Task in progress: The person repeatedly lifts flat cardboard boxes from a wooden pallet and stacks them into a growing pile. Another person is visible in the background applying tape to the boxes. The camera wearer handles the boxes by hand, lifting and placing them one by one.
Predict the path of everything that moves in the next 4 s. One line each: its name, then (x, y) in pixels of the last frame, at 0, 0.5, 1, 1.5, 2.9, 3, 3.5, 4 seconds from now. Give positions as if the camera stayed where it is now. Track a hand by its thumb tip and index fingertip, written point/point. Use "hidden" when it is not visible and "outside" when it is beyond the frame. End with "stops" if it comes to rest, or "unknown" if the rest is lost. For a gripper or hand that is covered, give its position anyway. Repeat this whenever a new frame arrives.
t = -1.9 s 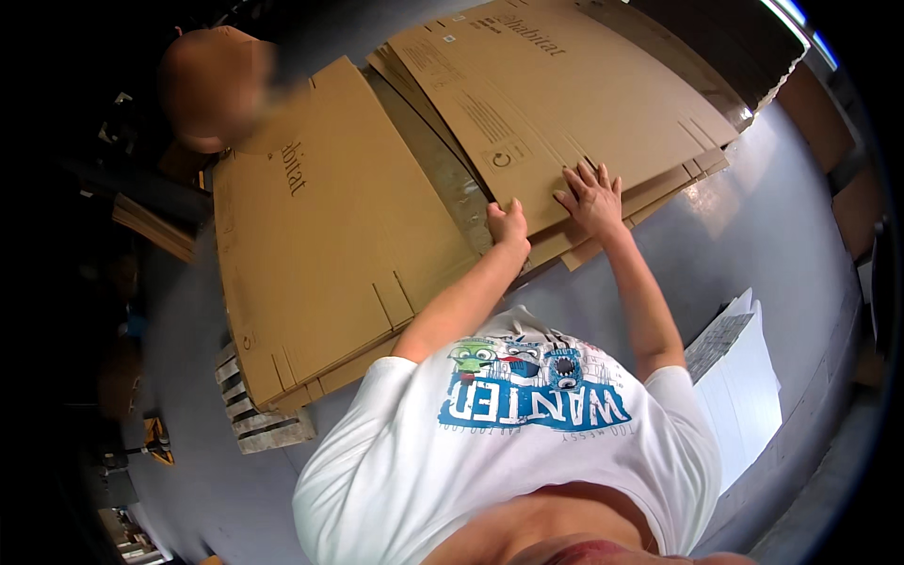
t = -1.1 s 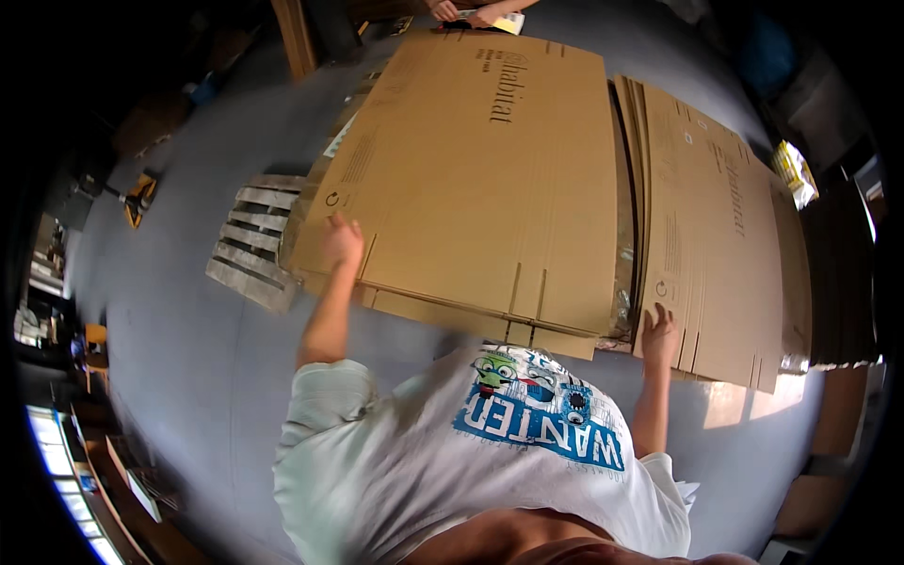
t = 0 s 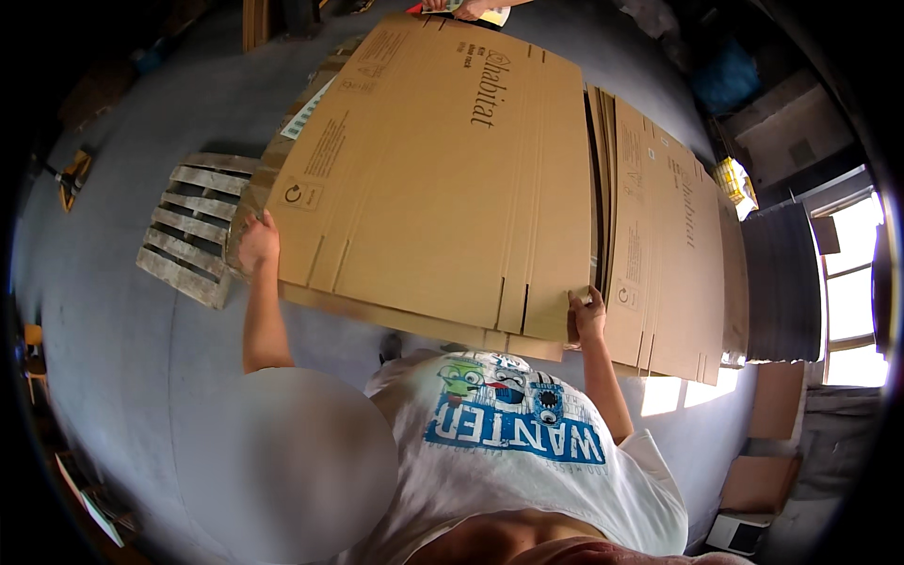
flat brown cardboard box: (449, 172) (448, 172) (450, 172) (449, 172) (454, 171) (452, 169) (482, 173) (680, 251)
left hand: (268, 212)/(254, 221) (269, 212)/(255, 222) (268, 212)/(254, 222) (268, 212)/(254, 223) (270, 211)/(257, 222) (268, 212)/(254, 222) (265, 215)/(259, 223) (581, 269)/(572, 265)
right hand: (572, 295)/(585, 288) (572, 291)/(591, 290) (573, 291)/(589, 290) (572, 290)/(590, 289) (572, 294)/(589, 292) (570, 293)/(588, 291) (602, 291)/(612, 282) (687, 333)/(707, 325)

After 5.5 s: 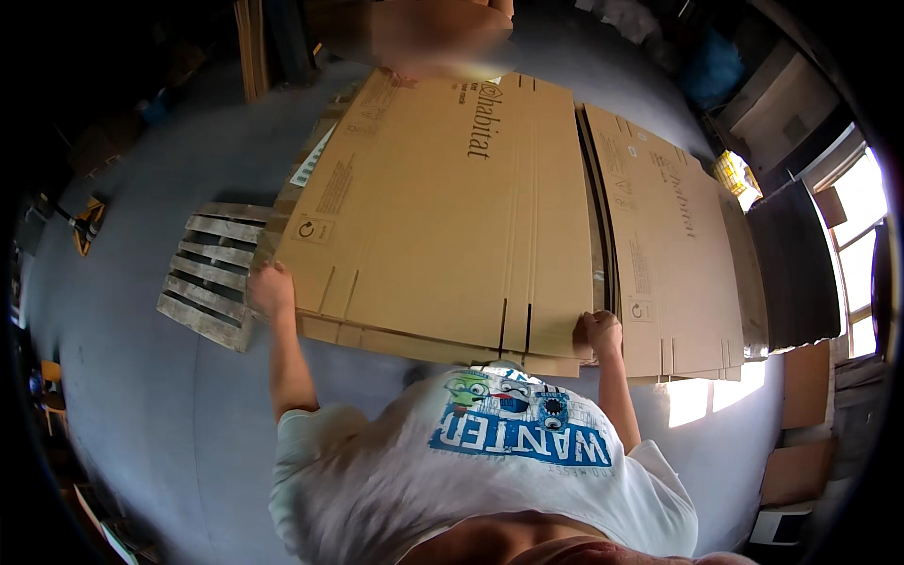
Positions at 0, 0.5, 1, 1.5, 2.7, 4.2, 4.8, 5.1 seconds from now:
flat brown cardboard box: (455, 206) (451, 207) (455, 202) (454, 205) (435, 205) (447, 191) (566, 225) (680, 251)
left hand: (278, 261)/(268, 269) (286, 255)/(273, 263) (283, 255)/(270, 264) (283, 256)/(272, 266) (317, 257)/(285, 259) (296, 260)/(265, 256) (338, 267)/(338, 264) (561, 269)/(552, 268)
right hand: (586, 314)/(593, 319) (579, 305)/(583, 314) (578, 305)/(583, 315) (578, 305)/(582, 316) (581, 293)/(587, 306) (562, 300)/(571, 309) (674, 296)/(681, 284) (698, 317)/(714, 305)

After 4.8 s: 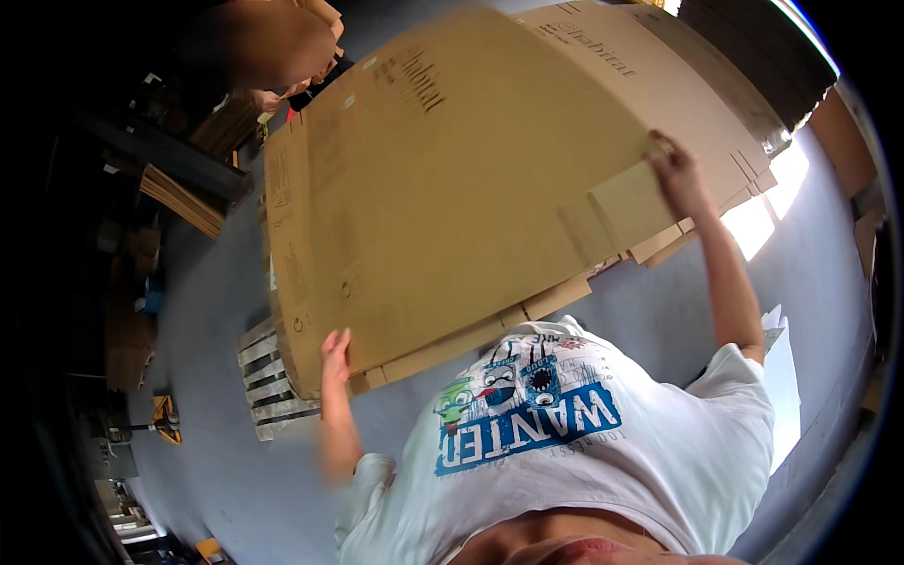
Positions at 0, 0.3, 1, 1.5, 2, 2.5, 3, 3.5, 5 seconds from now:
flat brown cardboard box: (459, 184) (626, 103) (622, 104) (622, 104) (622, 104) (622, 104) (622, 104) (622, 104) hidden
flat brown cardboard box: (288, 240) (288, 240) (288, 240) (393, 214) (406, 208) (397, 212) (395, 211) (406, 211) (625, 92)
left hand: (346, 332)/(347, 327) (530, 199)/(523, 204) (434, 254)/(431, 252) (320, 352)/(303, 364) (303, 342)/(300, 350) (309, 361)/(302, 369) (305, 364)/(302, 374) (301, 364)/(301, 367) (333, 333)/(320, 335)
right hand: (651, 154)/(653, 135) (696, 157)/(706, 132) (660, 215)/(663, 188) (584, 247)/(589, 220) (607, 212)/(611, 202) (582, 231)/(592, 223) (577, 235)/(590, 223) (584, 210)/(588, 193) (654, 212)/(656, 194)

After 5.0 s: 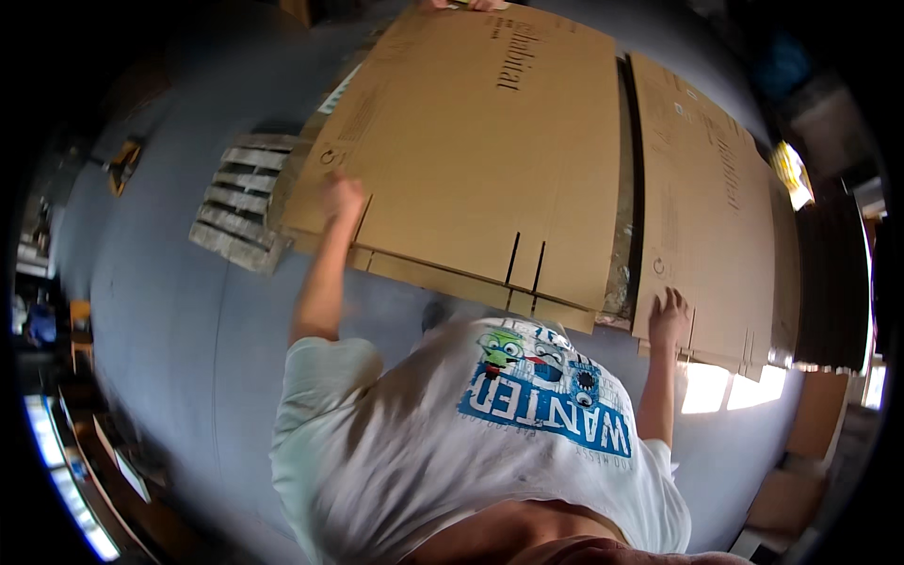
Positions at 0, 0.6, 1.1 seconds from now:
left hand: (354, 180)/(341, 173) (301, 174)/(294, 176) (301, 179)/(291, 180)
right hand: (658, 297)/(669, 288) (607, 262)/(629, 255) (611, 250)/(608, 261)

